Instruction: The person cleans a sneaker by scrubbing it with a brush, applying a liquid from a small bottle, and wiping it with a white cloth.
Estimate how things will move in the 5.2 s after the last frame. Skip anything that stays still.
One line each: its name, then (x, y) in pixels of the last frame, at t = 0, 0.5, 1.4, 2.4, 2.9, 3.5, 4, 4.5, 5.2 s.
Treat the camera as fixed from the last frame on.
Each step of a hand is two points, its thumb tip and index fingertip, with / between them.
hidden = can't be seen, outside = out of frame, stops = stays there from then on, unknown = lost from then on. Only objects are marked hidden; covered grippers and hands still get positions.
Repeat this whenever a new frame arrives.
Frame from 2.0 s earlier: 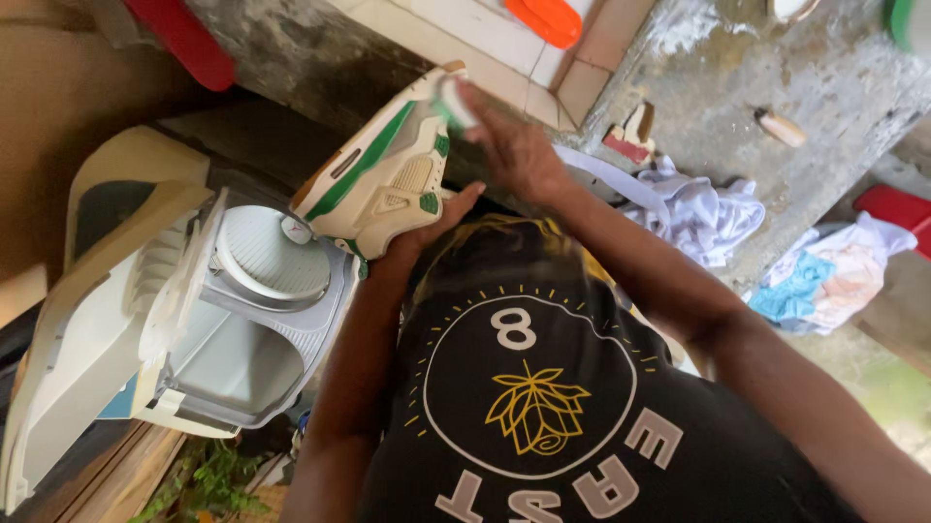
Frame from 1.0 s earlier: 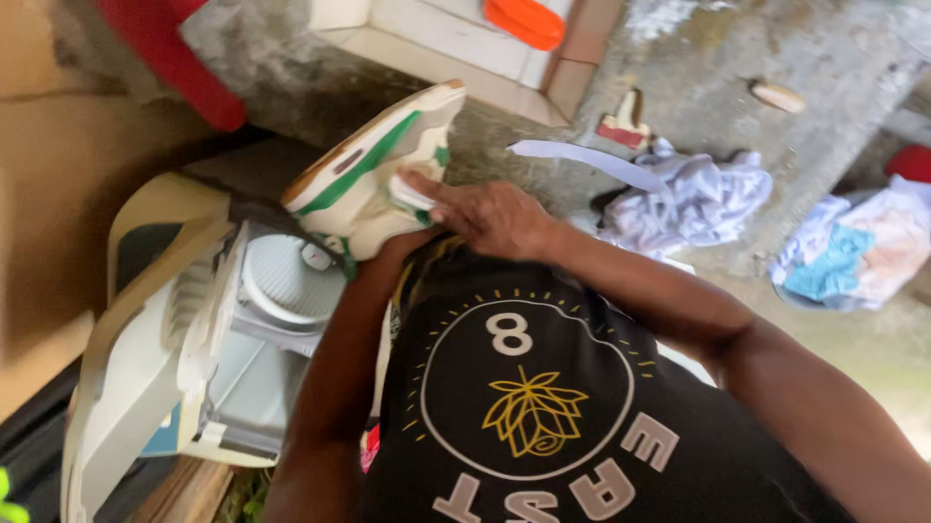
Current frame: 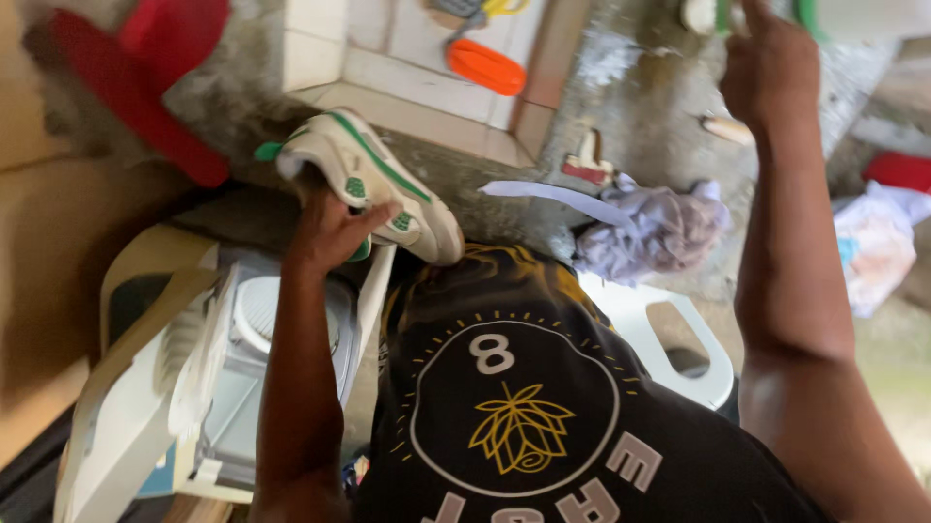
white and green sneaker: (372, 182) (360, 232) (375, 235) (363, 232) (374, 241) (383, 223) (368, 174) (346, 163) (420, 201)
green and white scrub brush: (724, 17) (461, 142) (408, 186) (365, 260) (385, 168) (540, 3) (507, 38) (468, 80) (567, 57)
left hand: (386, 204)/(372, 175) (310, 178)/(357, 171) (347, 160)/(376, 154) (316, 156)/(347, 141) (314, 165)/(384, 158) (313, 172)/(353, 173) (368, 159)/(371, 174) (414, 186)/(389, 192) (449, 65)/(446, 64)
right hand: (738, 47)/(737, 13) (482, 146)/(462, 138) (404, 184)/(445, 159) (379, 236)/(409, 200) (382, 190)/(422, 157) outside outside (477, 109)/(465, 58) (556, 107)/(572, 52)

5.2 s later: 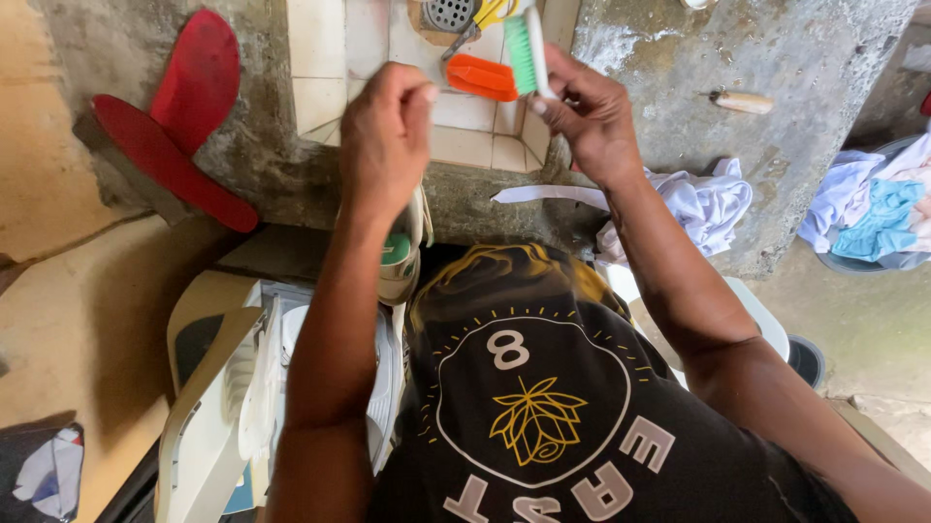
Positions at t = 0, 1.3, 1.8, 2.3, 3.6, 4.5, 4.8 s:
white and green sneaker: (403, 244) (403, 244) (403, 244) (377, 195) (384, 238) (390, 246) (394, 264)
green and white scrub brush: (532, 61) (558, 104) (541, 74) (526, 47) (405, 280) (392, 194) (381, 257)
left hand: (419, 88)/(417, 88) (260, 53)/(274, 57) (259, 198)/(273, 196) (422, 195)/(394, 197) (375, 171)/(394, 181) (363, 169)/(397, 175) (343, 161)/(377, 151)
right hand: (532, 110)/(536, 55) (567, 125)/(555, 83) unknown

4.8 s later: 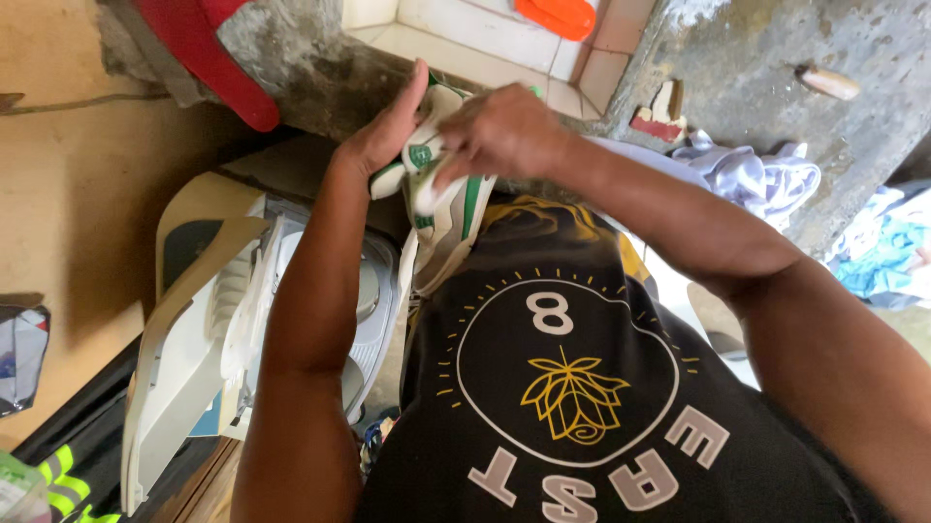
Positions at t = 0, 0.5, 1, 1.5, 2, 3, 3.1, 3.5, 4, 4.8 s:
white and green sneaker: (451, 196) (452, 176) (456, 183) (454, 199) (462, 172) (455, 185) (459, 178) (460, 180) (455, 164) (460, 158)
green and white scrub brush: (433, 186) (487, 87) (452, 93) (426, 180) (460, 78) (434, 148) (471, 103) (472, 105) (536, 8) (467, 125)
left hand: (413, 66)/(441, 68) (407, 77)/(433, 76) (402, 76)/(460, 106) (390, 67)/(463, 119) (422, 121)/(453, 117) (369, 108)/(455, 113) (369, 105)/(457, 113) (374, 107)/(458, 109) (419, 175)/(433, 103) (393, 64)/(452, 53)
right hand: (445, 168)/(479, 134) (482, 101)/(510, 60) (457, 101)/(502, 70) (444, 167)/(470, 125) (474, 77)/(514, 65) (455, 135)/(469, 101) (461, 119)/(483, 89) (469, 107)/(500, 82) (555, 16)/(580, 31) (486, 136)/(492, 107)

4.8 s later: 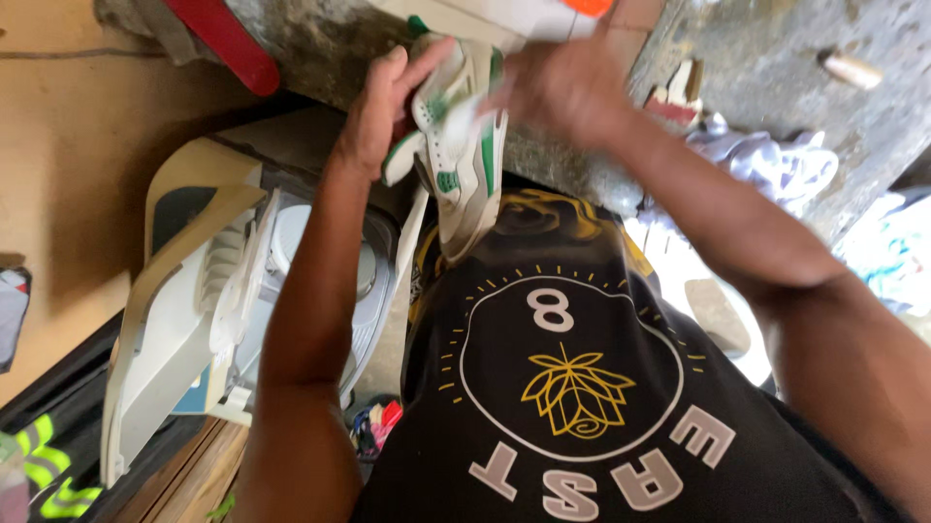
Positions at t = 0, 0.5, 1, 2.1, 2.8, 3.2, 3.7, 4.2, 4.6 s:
white and green sneaker: (461, 153) (451, 152) (456, 143) (466, 143) (460, 150) (458, 152) (446, 146) (474, 132) (470, 132)
green and white scrub brush: (468, 119) (461, 130) hidden (477, 79) (475, 56) (497, 35) (462, 111) (529, 28) (541, 20)
left hand: (395, 55)/(455, 45) (383, 69)/(441, 55) (403, 100)/(430, 99) (413, 5)/(476, 50) (405, 26)/(457, 56) (396, 36)/(459, 79) (406, 62)/(440, 85) (456, 110)/(471, 76) (437, 85)/(442, 102)
right hand: (487, 131)/(494, 101) (473, 138)/(498, 121) outside (479, 102)/(503, 73) (479, 82)/(509, 61) (496, 48)/(532, 33) (480, 95)/(499, 66) (502, 43)/(550, 32) (517, 49)/(561, 45)

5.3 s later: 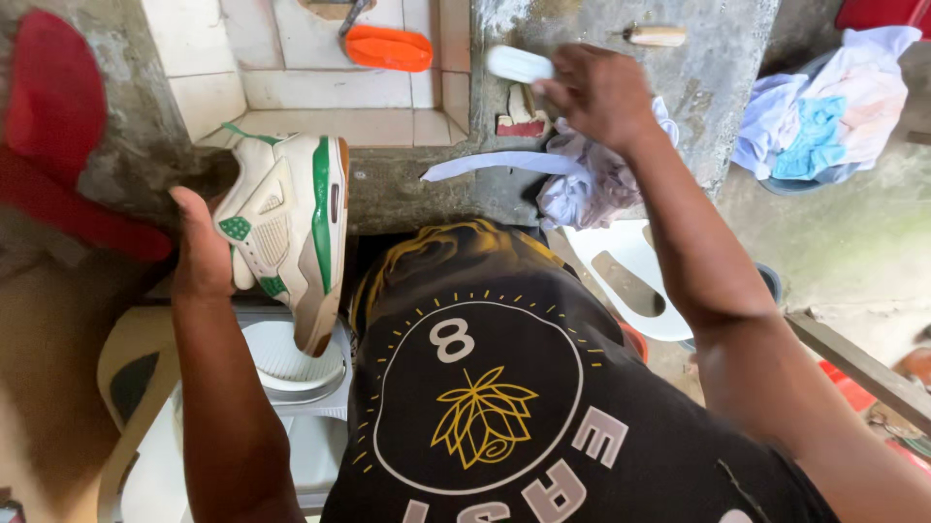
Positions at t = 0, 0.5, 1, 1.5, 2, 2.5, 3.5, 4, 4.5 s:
white and green sneaker: (291, 225) (278, 184) (314, 140) (354, 179) (359, 217) (309, 205) (306, 188) (303, 191) (284, 199)
green and white scrub brush: (527, 67) (584, 114) stops
white cloth: (596, 177) (587, 163) (616, 210) (367, 114) (371, 120) (357, 176) (423, 151) (413, 185) (342, 64)
left hand: (177, 199)/(246, 184) (144, 140)/(240, 125) (171, 91)/(273, 64) (244, 118)/(294, 69) (251, 195)/(316, 122) (236, 187)/(257, 151) (181, 179)/(240, 125) (190, 184)/(248, 131) (200, 237)/(228, 154)
right hand: (528, 90)/(551, 69) (600, 182)/(629, 133) (648, 247)/(630, 192) (359, 187)/(333, 117) (343, 171)/(290, 113) (358, 239)/(307, 200) (415, 196)/(376, 151) (404, 218)/(376, 194) outside

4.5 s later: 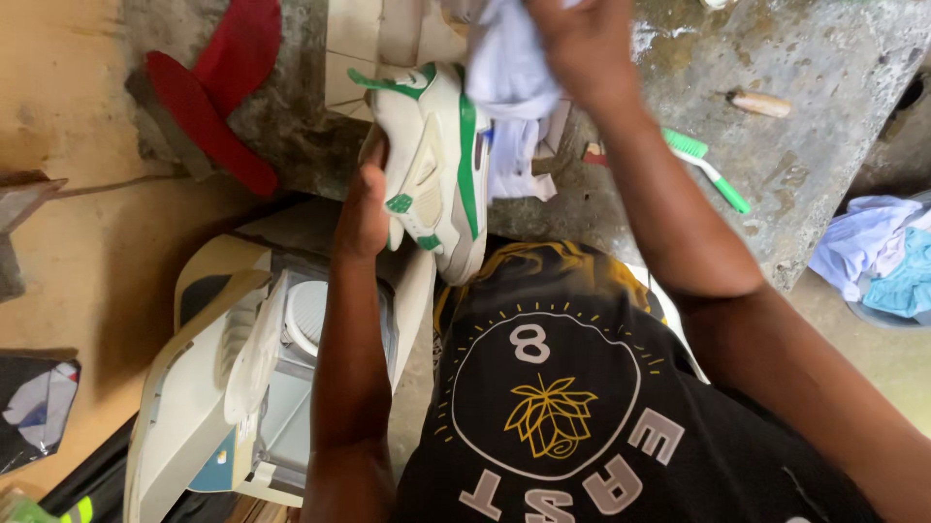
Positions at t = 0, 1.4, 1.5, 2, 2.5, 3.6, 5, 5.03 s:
white and green sneaker: (433, 167) (389, 165) (402, 162) (378, 195) (382, 192) (434, 174) (397, 196) (395, 193)
green and white scrub brush: (704, 164) (674, 158) (683, 153) (783, 13) (677, 25) (569, 111) (465, 104) (466, 97)
white cloth: (514, 73) (645, 229) stops
left hand: (366, 175)/(398, 119) (374, 199)/(383, 174) (371, 180)/(380, 165) (317, 187)/(335, 211) (356, 148)/(345, 194) (442, 115)/(413, 156) (398, 128)/(395, 129) (393, 127)/(392, 131)
right hand: (534, 11)/outside (680, 187)/(699, 161) (692, 180)/(701, 156) (806, 42)/(816, 26) (709, 31)/(703, 40) (583, 139)/(583, 140) (465, 178)/(474, 108) (463, 171)/(471, 100)

